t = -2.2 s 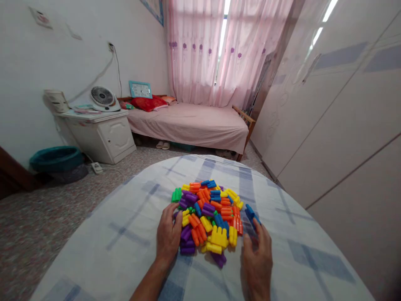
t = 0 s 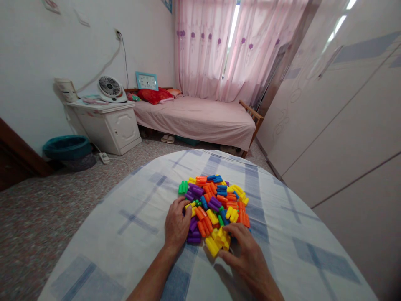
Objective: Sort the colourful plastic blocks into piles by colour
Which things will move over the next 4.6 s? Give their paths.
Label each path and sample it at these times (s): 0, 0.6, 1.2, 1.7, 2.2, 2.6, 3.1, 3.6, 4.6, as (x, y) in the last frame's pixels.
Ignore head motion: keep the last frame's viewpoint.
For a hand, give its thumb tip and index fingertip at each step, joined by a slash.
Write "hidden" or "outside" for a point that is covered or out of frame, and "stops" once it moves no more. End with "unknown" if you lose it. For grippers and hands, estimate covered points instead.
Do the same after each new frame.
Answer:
blue plastic block: (237, 219) (237, 219) (240, 234) (231, 240) stops
yellow plastic block: (212, 246) (208, 253) stops
orange plastic block: (244, 218) (244, 218) (248, 217) (234, 207) (223, 205) stops
yellow plastic block: hidden hidden hidden (239, 191) (239, 191) (241, 196) (252, 213) (236, 206) (203, 192)
right hand: (225, 250)/(222, 233) (259, 219)/(257, 215) (243, 216)/(245, 210) (240, 210)/(242, 202) (243, 199)/(243, 186) (240, 202)/(236, 192) (248, 211)/(250, 209) unknown

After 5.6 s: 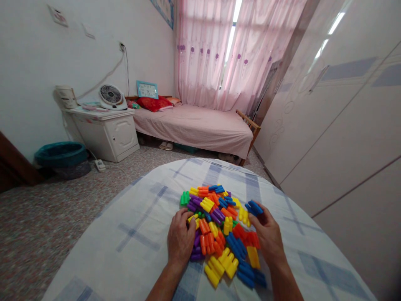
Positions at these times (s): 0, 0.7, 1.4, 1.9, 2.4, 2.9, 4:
yellow plastic block: (253, 258) (253, 258) (253, 258) (253, 248) (272, 238) (280, 238) (283, 235)
blue plastic block: (254, 208) (218, 188) stops
right hand: (248, 212)/(249, 203) (244, 208)/(240, 203) (262, 236)/(257, 230) (249, 246)/(248, 237) (268, 241)/(266, 229) (279, 241)/(279, 235) (248, 240)/(246, 227)

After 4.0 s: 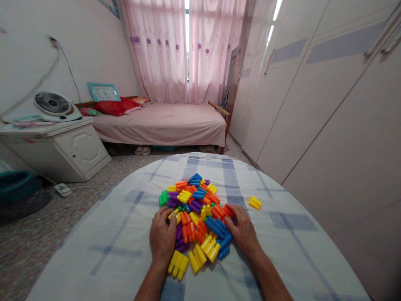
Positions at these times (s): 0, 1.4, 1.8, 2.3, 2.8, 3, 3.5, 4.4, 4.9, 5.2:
yellow plastic block: (255, 203) (255, 203) (255, 203) (243, 198) (243, 198) (240, 195) stops
orange plastic block: (227, 212) (235, 216) (239, 215) (238, 217) (238, 217) (235, 217) (246, 215) (260, 225) stops
orange plastic block: (218, 212) (218, 212) (218, 212) (218, 212) (218, 212) (218, 212) (218, 212) (223, 215) (248, 209) (248, 211)
right hand: (228, 217)/(225, 206) (234, 216)/(231, 209) (237, 212)/(237, 206) (243, 208)/(248, 197) (245, 207)/(250, 200) (239, 209)/(243, 198) (244, 215)/(242, 213) (221, 218)/(219, 207) (248, 210)/(248, 202) (247, 211)/(245, 204)

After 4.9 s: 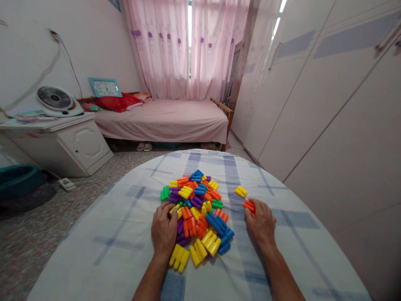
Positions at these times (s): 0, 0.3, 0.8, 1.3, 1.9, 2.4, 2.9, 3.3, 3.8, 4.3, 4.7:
orange plastic block: (249, 206) (249, 208) (260, 211) stops
orange plastic block: (221, 216) (221, 216) (221, 216) (222, 215) (248, 211) stops
right hand: (249, 207)/(249, 199) (248, 208)/(246, 201) (231, 210)/(228, 207) (226, 218)/(225, 217) (249, 208)/(247, 204) (226, 209)/(225, 199) (217, 210)/(215, 203) (214, 211)/(214, 197) (215, 209)/(215, 196) (214, 210)/(213, 198) (216, 208)/(214, 204)

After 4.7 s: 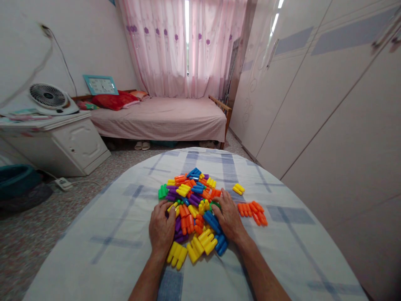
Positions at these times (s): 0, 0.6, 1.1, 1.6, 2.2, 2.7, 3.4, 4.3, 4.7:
orange plastic block: (215, 193) (212, 192) (217, 198) (219, 197) (223, 201) (245, 203) (251, 202) stops
yellow plastic block: (211, 182) (211, 182) (211, 182) (211, 182) (211, 182) (211, 182) (211, 182) (210, 183) (228, 179)
right hand: (214, 206)/(212, 202) (213, 206)/(210, 198) (219, 205)/(216, 194) (223, 208)/(215, 201) (229, 205)/(223, 196) (241, 205)/(242, 197) (221, 210)/(217, 208) (213, 188)/(209, 179) (228, 183)/(227, 175)

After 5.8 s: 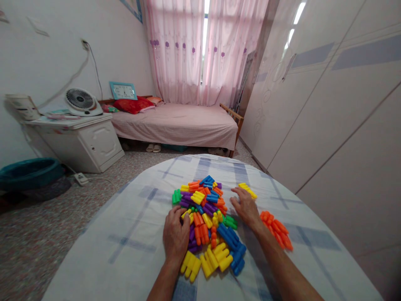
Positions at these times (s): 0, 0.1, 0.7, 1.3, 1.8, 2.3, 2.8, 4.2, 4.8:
yellow plastic block: hidden hidden hidden (233, 253) (233, 253) (231, 254) (254, 219) (241, 193) (241, 193)
yellow plastic block: hidden hidden hidden (216, 188) (216, 188) (216, 188) (216, 188) (215, 186) (237, 183)
right hand: (233, 197)/(231, 189) (228, 196)/(226, 188) (209, 187)/(207, 183) (228, 217)/(224, 207) (242, 242)/(239, 225) (231, 262)/(229, 244) (250, 222)/(253, 216) (218, 190)/(219, 187) (243, 183)/(243, 186)

